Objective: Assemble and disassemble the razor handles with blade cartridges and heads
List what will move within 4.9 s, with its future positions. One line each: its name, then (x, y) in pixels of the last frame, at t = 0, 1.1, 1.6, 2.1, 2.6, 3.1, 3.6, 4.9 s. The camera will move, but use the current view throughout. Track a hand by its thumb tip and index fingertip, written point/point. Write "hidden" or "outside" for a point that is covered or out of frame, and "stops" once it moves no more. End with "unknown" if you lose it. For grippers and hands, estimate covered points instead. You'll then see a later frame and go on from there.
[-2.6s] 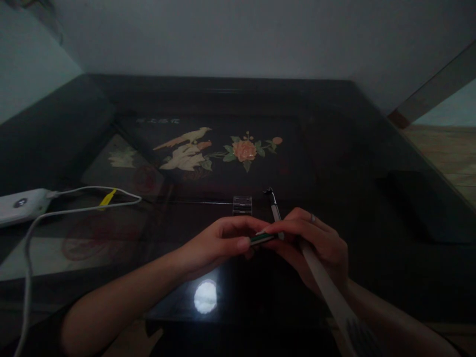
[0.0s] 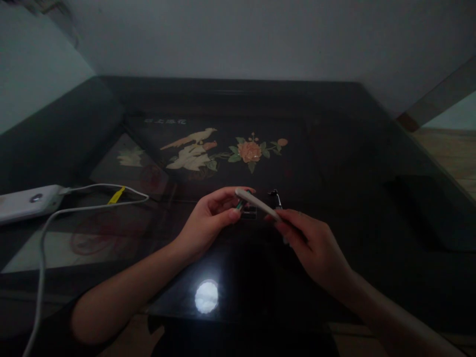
white toothbrush: (274, 214) (271, 224) (276, 218) stops
left hand: (245, 212)/(249, 192) (244, 218)/(247, 193) (244, 225)/(246, 195) (242, 220)/(245, 193) (235, 212)/(243, 192) (239, 211)/(247, 191) (238, 212)/(245, 190) (240, 218)/(244, 191)
right hand: (275, 223)/(263, 219) (269, 231)/(261, 234) (273, 227)/(264, 229) (272, 229)/(263, 231) (273, 225)/(262, 229) (271, 230)/(261, 231) (273, 227)/(264, 225) (270, 232)/(261, 232)

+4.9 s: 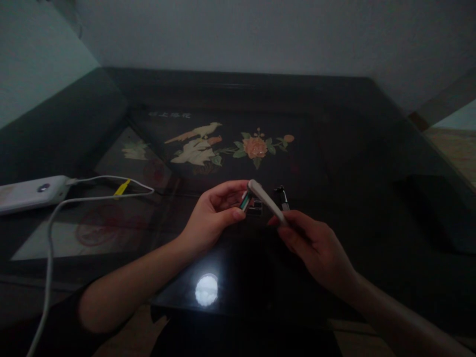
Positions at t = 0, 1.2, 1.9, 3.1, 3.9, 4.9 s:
white toothbrush: (281, 215) (275, 227) (280, 219) (279, 225) (275, 230) (282, 214)
right hand: (278, 228)/(267, 228) (273, 234)/(262, 235) (277, 231)/(267, 229) (274, 234)/(262, 233) (274, 238)/(263, 237) (279, 226)/(269, 225)

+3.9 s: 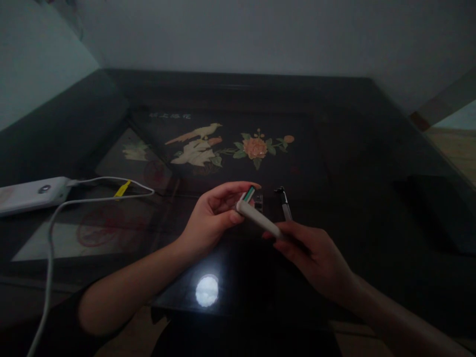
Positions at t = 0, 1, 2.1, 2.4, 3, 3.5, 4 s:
white toothbrush: (275, 231) (282, 215) (281, 219) (274, 232) (319, 195) (318, 202) (311, 212)
green-striped razor blade cartridge: (248, 196) (245, 204) (244, 204) (248, 196) (237, 185) (233, 185) (246, 211)
left hand: (246, 216)/(253, 187) (244, 217)/(251, 188) (245, 216)/(254, 186) (244, 217)/(251, 187) (235, 193)/(248, 176) (220, 186)/(249, 184) (233, 217)/(262, 211)
right hand: (274, 239)/(262, 238) (279, 228)/(269, 226) (278, 230)/(267, 228) (272, 241)/(260, 240) (304, 212)/(298, 199) (308, 195)/(297, 191) (305, 199)/(306, 171)

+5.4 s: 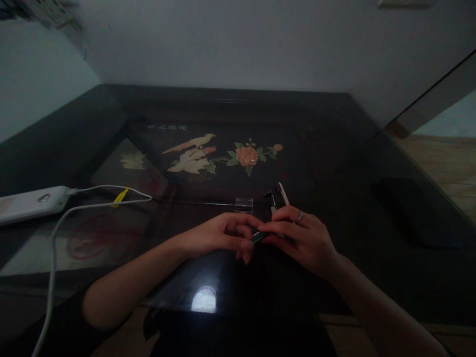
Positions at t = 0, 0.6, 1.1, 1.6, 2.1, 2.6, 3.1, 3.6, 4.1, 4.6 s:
green-striped razor blade cartridge: (260, 237) (259, 220) (252, 228) (250, 229) (234, 193) (236, 200) (239, 204) stops
left hand: (255, 247)/(265, 234) (257, 222)/(260, 216) (249, 224)/(248, 229) (251, 226)/(247, 232) (235, 191)/(233, 198) (237, 194)/(233, 203) (237, 199)/(234, 207) stops
right hand: (266, 237)/(261, 230) (267, 223)/(263, 217) (259, 226)/(258, 226) (257, 229)/(256, 227) (268, 209)/(263, 210) (253, 205)/(249, 209) (253, 210)/(249, 209) (250, 215)/(246, 212) (246, 214)/(245, 212) (246, 215)/(245, 213)

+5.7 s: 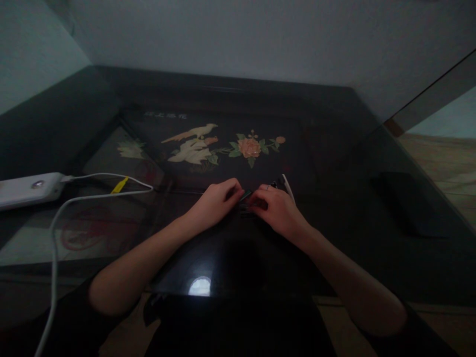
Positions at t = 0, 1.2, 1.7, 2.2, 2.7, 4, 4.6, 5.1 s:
green-striped razor blade cartridge: (245, 196) (256, 198) (262, 208) (266, 209) hidden hidden (251, 207) (252, 209)
clear plastic cartridge case: (246, 205) (255, 208) (261, 217) (261, 216) hidden (254, 204) stops
left hand: (242, 192)/(240, 199) (257, 193)/(250, 199) (265, 205)/(256, 211) (264, 204)/(263, 209) (264, 214)/(268, 202) (255, 204)/(251, 204) (252, 202)/(247, 205) (250, 204)/(247, 207)
right hand: (251, 206)/(250, 208) (258, 216)/(261, 218) (263, 223)/(263, 223) (263, 218)/(260, 221) (260, 215)/(256, 220) (263, 214)/(258, 217) (261, 212)/(255, 214) (261, 227)/(259, 230)

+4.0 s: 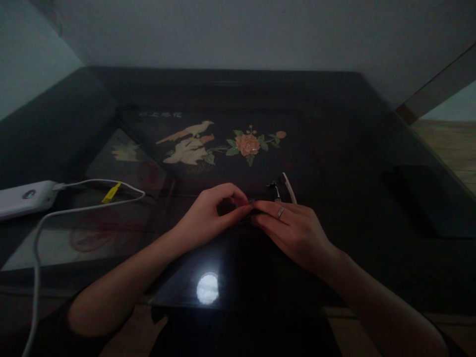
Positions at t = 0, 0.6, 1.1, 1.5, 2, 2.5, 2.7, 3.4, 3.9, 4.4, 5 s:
green-striped razor blade cartridge: hidden (247, 211) (250, 212) (249, 211) (248, 211) (248, 212) (248, 212) (247, 212) (246, 212) (248, 211) (260, 226)
left hand: (251, 208)/(247, 208) (248, 206)/(243, 208) (248, 207)/(245, 210) (245, 208)/(243, 211) (246, 209)/(243, 212) (243, 209)/(240, 211) (243, 210)/(240, 211) (243, 207)/(242, 209) (241, 207)/(240, 205) (246, 201)/(246, 206) (262, 232)/(263, 225)
right hand: (261, 219)/(255, 222) (258, 217)/(252, 219) (260, 231)/(258, 235) (259, 232)/(256, 235) (261, 242)/(258, 247) (260, 240)/(256, 241) (260, 239)/(255, 239) (259, 238)/(255, 239) (259, 238)/(255, 241) (264, 219)/(264, 221) (256, 228)/(262, 225)

